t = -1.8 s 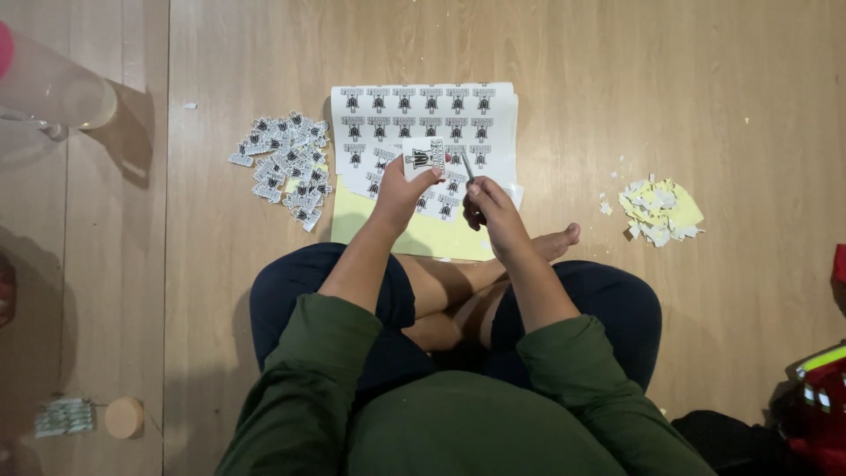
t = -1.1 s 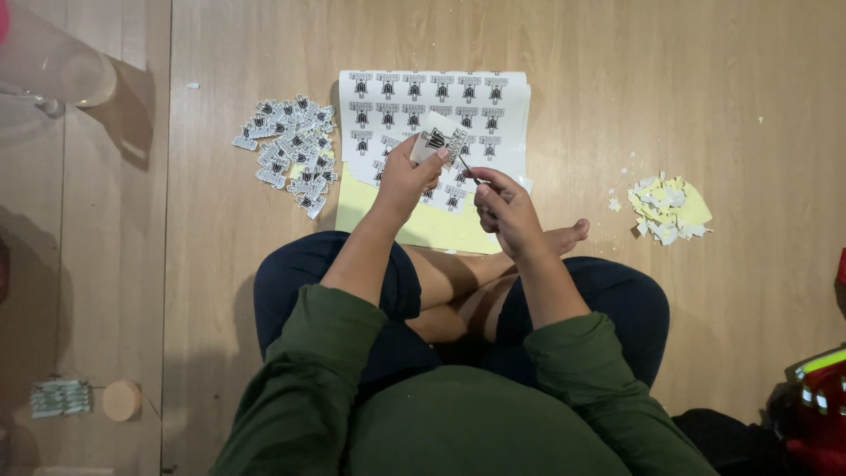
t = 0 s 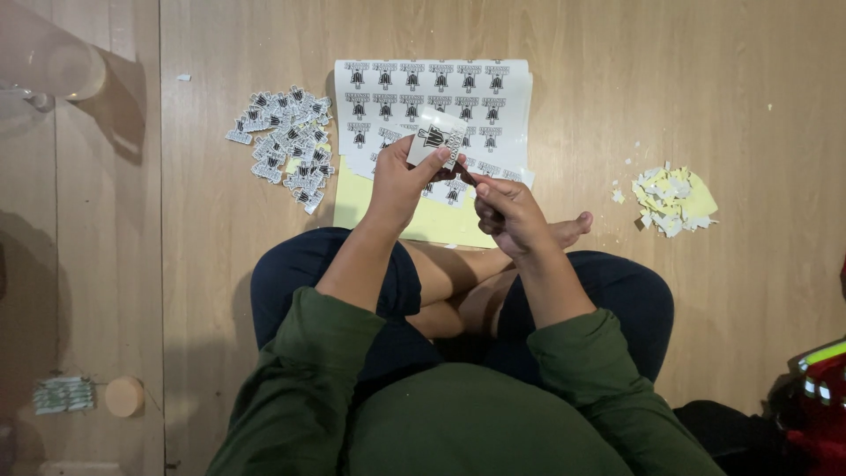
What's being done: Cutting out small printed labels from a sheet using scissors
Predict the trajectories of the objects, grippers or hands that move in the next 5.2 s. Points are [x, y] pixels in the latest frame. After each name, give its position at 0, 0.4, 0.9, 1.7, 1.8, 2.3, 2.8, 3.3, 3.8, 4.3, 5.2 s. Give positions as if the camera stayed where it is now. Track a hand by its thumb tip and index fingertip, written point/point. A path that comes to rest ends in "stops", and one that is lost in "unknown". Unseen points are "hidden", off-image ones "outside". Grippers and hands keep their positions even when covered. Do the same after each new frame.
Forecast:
small printed white label: [438, 139] [438, 140] [439, 141] [438, 141] [438, 141] [438, 142] [438, 143] [442, 152] [449, 161] [458, 179] [456, 183]
small black snip scissors: [469, 180] [471, 180] [471, 181] [471, 181] [472, 182] [471, 182] [471, 183] [478, 181] [486, 180] [491, 186] [486, 189]
left hand: [445, 149]/[442, 151] [446, 151]/[443, 151] [447, 150]/[442, 153] [446, 150]/[443, 153] [446, 150]/[443, 154] [448, 153]/[445, 152] [445, 152]/[442, 154] [454, 159]/[446, 159] [458, 180]/[452, 182] [471, 177]/[456, 188] [467, 177]/[455, 190]
right hand: [482, 187]/[472, 171] [483, 186]/[472, 173] [483, 186]/[472, 172] [484, 187]/[473, 170] [484, 188]/[472, 173] [484, 190]/[473, 175] [485, 189]/[472, 174] [487, 184]/[469, 176] [498, 181]/[498, 187] [496, 186]/[501, 196] [493, 191]/[498, 200]

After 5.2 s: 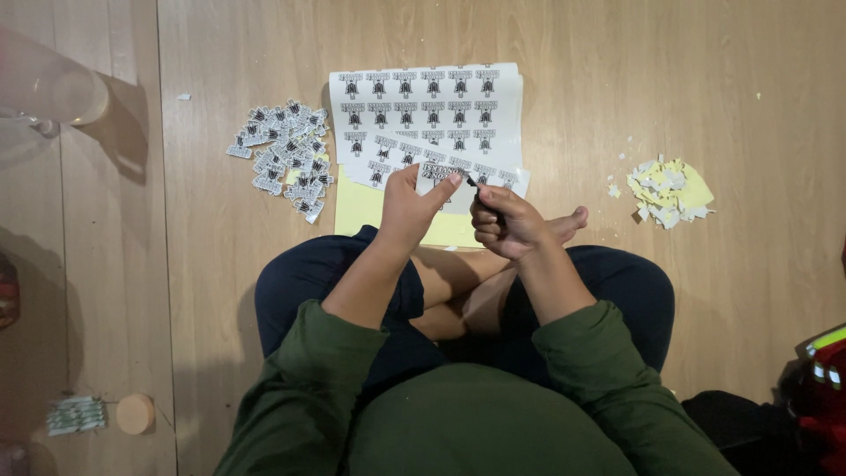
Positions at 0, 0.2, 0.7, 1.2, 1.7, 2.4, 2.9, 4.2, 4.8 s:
small printed white label: [446, 186] [446, 187] [447, 185] [457, 196] [454, 191] [454, 192] [452, 175] [425, 162] [424, 162]
small black snip scissors: [478, 190] [479, 190] [477, 192] [496, 173] [501, 172] [502, 173] [487, 184] [458, 191] [457, 192]
left hand: [456, 179]/[445, 193] [460, 176]/[450, 192] [456, 174]/[447, 195] [474, 198]/[455, 207] [476, 195]/[454, 205] [474, 194]/[456, 203] [468, 183]/[454, 192] [435, 173]/[427, 177] [438, 172]/[430, 178]
right hand: [485, 191]/[491, 200] [483, 191]/[493, 203] [480, 190]/[494, 203] [479, 188]/[479, 186] [487, 187]/[491, 196] [490, 188]/[493, 195] [468, 198]/[474, 204] [474, 198]/[462, 186] [474, 198]/[461, 186]

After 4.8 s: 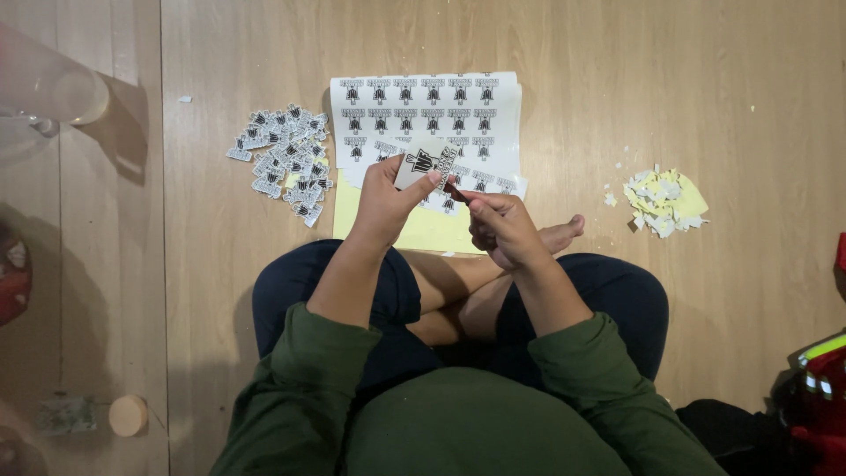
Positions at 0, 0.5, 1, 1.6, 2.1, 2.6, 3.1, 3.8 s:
small printed white label: [427, 165] [427, 163] [427, 162] [428, 164] [430, 165] [434, 172] [435, 174] [443, 173]
left hand: [440, 176]/[432, 181] [438, 177]/[429, 179] [438, 179]/[430, 179] [442, 179]/[432, 178] [446, 179]/[437, 179] [454, 186]/[448, 183] [448, 190]/[447, 185] [446, 186]/[454, 186]
right hand: [475, 202]/[463, 190] [476, 200]/[459, 192] [476, 202]/[462, 190] [477, 203]/[466, 190] [478, 201]/[464, 189] [485, 193]/[480, 205] [484, 195]/[482, 207] [484, 190]/[485, 211]

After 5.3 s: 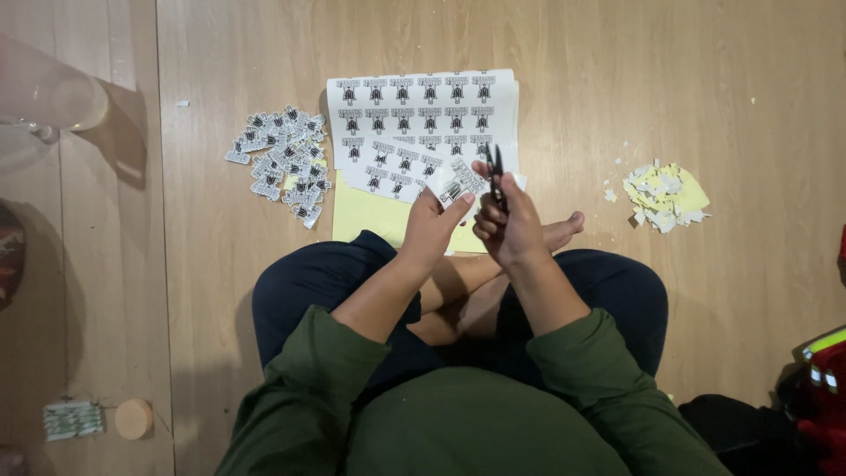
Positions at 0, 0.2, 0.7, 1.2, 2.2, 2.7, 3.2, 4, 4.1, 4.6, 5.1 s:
small printed white label: [455, 185] [461, 186] [456, 173] [454, 176] [420, 161] stops
small black snip scissors: [497, 178] [506, 173] [502, 173] [494, 177] [457, 194] stops
left hand: [471, 197]/[464, 197] [475, 206]/[465, 202] [459, 182]/[447, 180] [462, 187]/[451, 190] [433, 166]/[428, 177] stops
right hand: [511, 167]/[482, 171] [490, 182]/[483, 183] [484, 187]/[480, 190] [473, 191]/[479, 197] [471, 199]/[455, 188] stops

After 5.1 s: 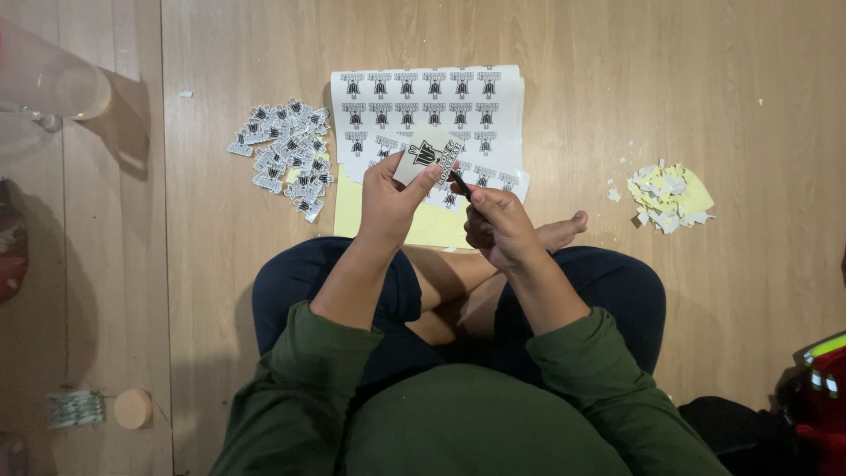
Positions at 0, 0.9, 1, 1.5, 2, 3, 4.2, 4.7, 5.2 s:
small printed white label: [428, 157] [428, 158] [428, 158] [430, 157] [430, 157] [434, 181] [453, 201] [457, 204] [456, 189]
small black snip scissors: [464, 189] [464, 189] [464, 189] [465, 189] [465, 192] [471, 197] [480, 214] [481, 226] [510, 185]
left hand: [442, 167]/[434, 176] [441, 167]/[435, 175] [441, 167]/[435, 174] [439, 168]/[435, 175] [442, 166]/[439, 175] [443, 175]/[445, 160] [458, 195]/[457, 186] [462, 197]/[462, 189] [475, 195]/[462, 198]
right hand: [477, 192]/[456, 186] [477, 191]/[456, 185] [476, 191]/[455, 187] [477, 191]/[456, 187] [476, 189]/[456, 196] [482, 192]/[490, 212] [476, 198]/[471, 218] [479, 202]/[469, 208] [517, 178]/[492, 174]

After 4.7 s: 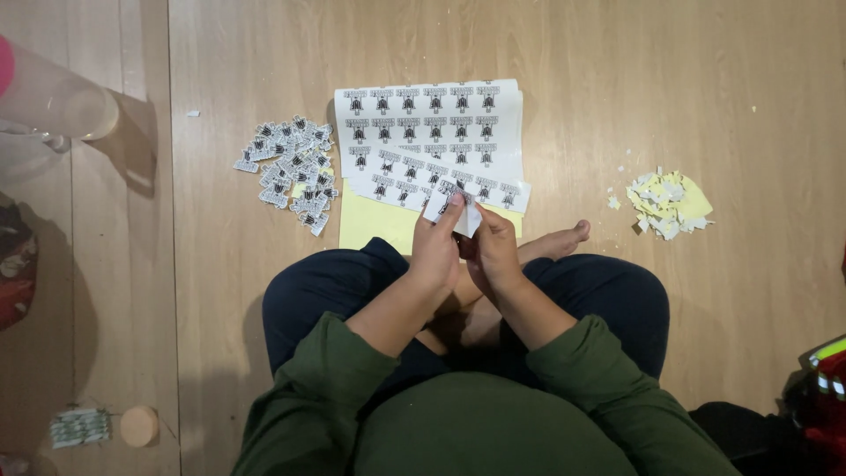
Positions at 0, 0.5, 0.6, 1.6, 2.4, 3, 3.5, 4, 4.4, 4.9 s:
small printed white label: [452, 209] [450, 194] [455, 193] [425, 165] stops
small black snip scissors: [476, 230] [503, 189] [498, 189] [459, 196] stops
left hand: [457, 202]/[457, 193] [469, 199]/[457, 203] [469, 204]/[454, 211] [433, 173]/[432, 181] [439, 169]/[439, 179] [438, 173]/[437, 180] [440, 175]/[433, 191] [441, 174]/[441, 182] [434, 176]/[433, 186] [440, 169]/[436, 179]
right hand: [474, 207]/[464, 213] [511, 182]/[485, 179] [489, 197]/[482, 199] [472, 205]/[460, 196] [469, 207]/[457, 200] [469, 206]/[454, 201] [470, 210]/[455, 211] [469, 209]/[455, 208] [471, 209]/[457, 208] [470, 208]/[458, 216]

